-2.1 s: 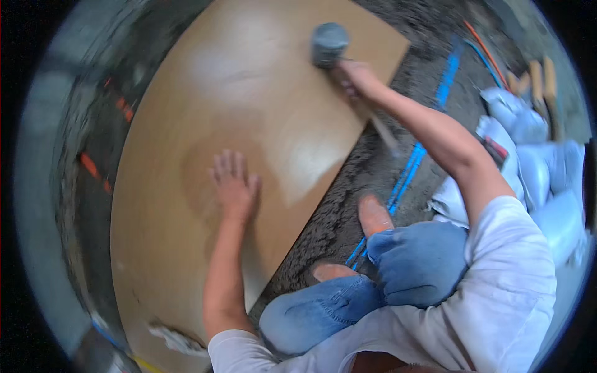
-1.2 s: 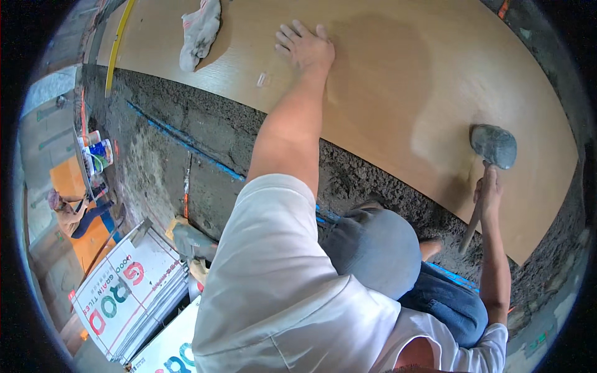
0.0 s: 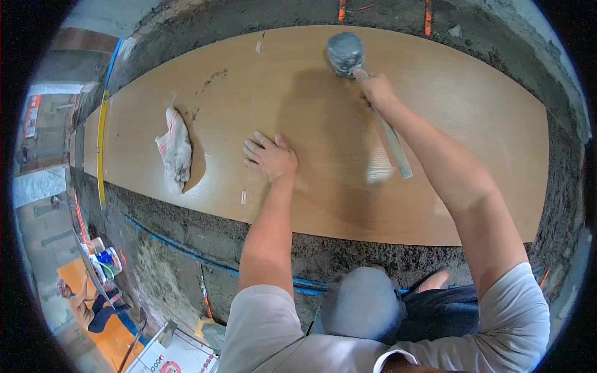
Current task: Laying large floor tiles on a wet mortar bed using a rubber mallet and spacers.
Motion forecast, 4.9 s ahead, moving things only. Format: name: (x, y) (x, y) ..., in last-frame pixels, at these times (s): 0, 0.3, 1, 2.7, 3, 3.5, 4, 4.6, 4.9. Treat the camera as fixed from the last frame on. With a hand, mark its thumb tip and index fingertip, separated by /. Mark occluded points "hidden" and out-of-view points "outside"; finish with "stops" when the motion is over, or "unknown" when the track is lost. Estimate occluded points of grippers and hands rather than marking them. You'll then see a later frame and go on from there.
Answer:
rubber mallet with wooden handle: (359, 76) (369, 74) (480, 117) (503, 225) (477, 201) (440, 163) (397, 98) (409, 78) (435, 88)
left hand: (278, 138)/(255, 134) (276, 140)/(252, 136) (269, 137)/(250, 133) (377, 163)/(358, 139) (269, 138)/(243, 138) (279, 135)/(256, 129) (285, 94)/(259, 95) unknown
right hand: (359, 67)/(359, 82) (370, 68)/(366, 84) (484, 109)/(476, 115) (502, 223)/(495, 224) (477, 201)/(470, 209) (437, 164)/(435, 175) (396, 94)/(393, 99) (409, 74)/(405, 89) (435, 89)/(428, 99)

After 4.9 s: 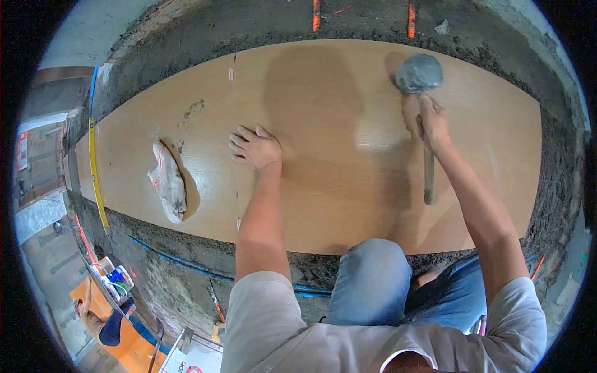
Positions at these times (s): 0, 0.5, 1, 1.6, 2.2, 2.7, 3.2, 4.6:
rubber mallet with wooden handle: (422, 98) (419, 107) (409, 106) (523, 150) (529, 153) (535, 167) (535, 190) (521, 185)
left hand: (258, 129)/(237, 129) (253, 133)/(235, 130) (363, 118)/(347, 101) (453, 115)/(454, 90) (492, 121)/(492, 99) (493, 121)/(494, 101) (492, 112)/(492, 92) (461, 156)/(466, 136)
right hand: (421, 99)/(414, 109) (418, 108)/(414, 113) (404, 113)/(398, 124) (515, 152)/(506, 155) (520, 159)/(514, 164) (525, 172)/(520, 175) (526, 192)/(519, 194) (502, 205)/(494, 205)

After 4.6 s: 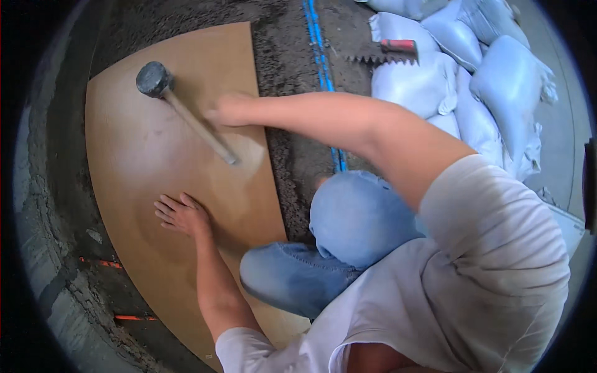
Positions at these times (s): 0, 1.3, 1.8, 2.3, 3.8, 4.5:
rubber mallet with wooden handle: (173, 100) (173, 100) (173, 100) (173, 100) (173, 100) (124, 87)
notched trowel with red handle: (384, 51) outside (130, 38) (153, 34) (344, 42) (344, 42)
left hand: (182, 194)/(162, 196) (145, 154)/(128, 166) (152, 150)/(134, 160) (152, 157)/(133, 165) (143, 150)/(126, 160) (161, 145)/(138, 144)
right hand: (205, 117)/(215, 113) outside (138, 19)/(134, 24) (163, 21)/(160, 25) (182, 132)/(191, 125) (132, 88)/(150, 95)

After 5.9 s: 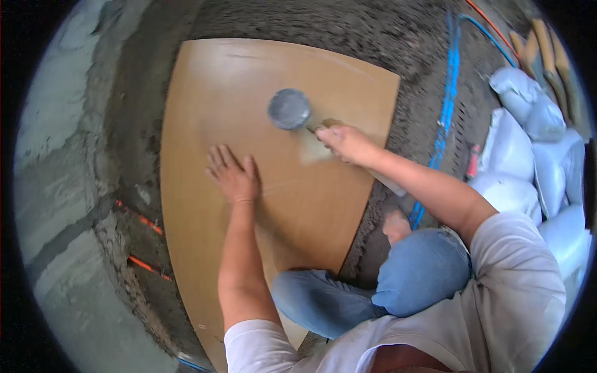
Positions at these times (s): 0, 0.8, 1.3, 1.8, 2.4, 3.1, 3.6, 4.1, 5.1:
rubber mallet with wooden handle: (312, 128) (257, 91) (306, 114) (321, 121) (307, 195) (275, 264) (215, 290) (199, 293) (223, 286)
right hand: (323, 133)/(333, 144) (259, 93)/(264, 100) (309, 119)/(312, 129) (324, 130)/(332, 142) (307, 177)/(320, 185) (274, 254)/(285, 249) (216, 288)/(225, 282) (199, 295)/(210, 289) (224, 285)/(230, 277)

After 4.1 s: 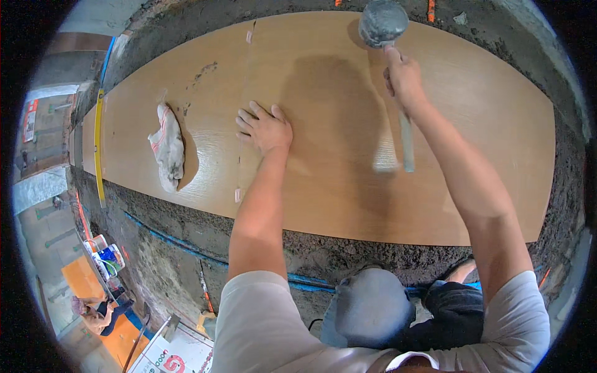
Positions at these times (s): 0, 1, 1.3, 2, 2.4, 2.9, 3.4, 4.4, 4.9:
rubber mallet with wooden handle: (390, 50) (444, 102) (442, 147) (405, 159) (412, 174) (471, 207) (522, 134) (548, 160) (544, 189)
right hand: (386, 48)/(383, 67) (444, 105)/(435, 111) (440, 155)/(432, 160) (402, 164)/(401, 176) (412, 177)/(415, 193) (470, 208)/(460, 209) (524, 136)/(512, 136) (550, 154)/(542, 156) (547, 185)/(537, 187)

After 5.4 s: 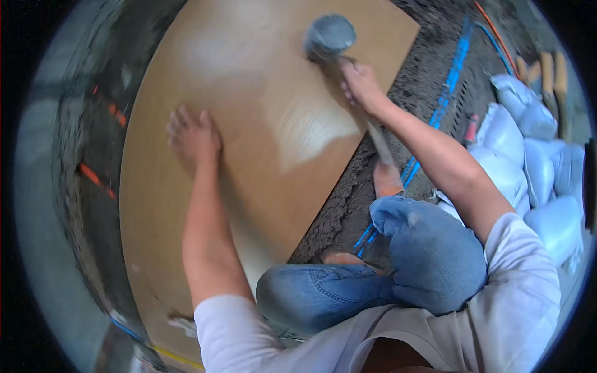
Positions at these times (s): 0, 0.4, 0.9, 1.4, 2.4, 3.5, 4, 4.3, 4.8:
rubber mallet with wooden handle: (343, 62) (330, 128) (288, 168) (196, 223) (199, 221) (258, 228) (308, 153) (308, 153) (252, 40)
left hand: (206, 115)/(182, 109) (249, 223)/(223, 220) (188, 269)/(184, 283) (185, 268)/(180, 280) (180, 266)/(175, 276) (192, 268)/(190, 276) (195, 279)/(191, 287) (174, 197)/(158, 198) (200, 86)/(182, 77)
right hand: (340, 61)/(343, 78) (330, 125)/(345, 139) (286, 170)/(300, 173) (193, 228)/(201, 223) (194, 225)/(207, 219) (254, 228)/(267, 225) (303, 154)/(306, 155) (306, 158)/(300, 150) (251, 36)/(259, 55)

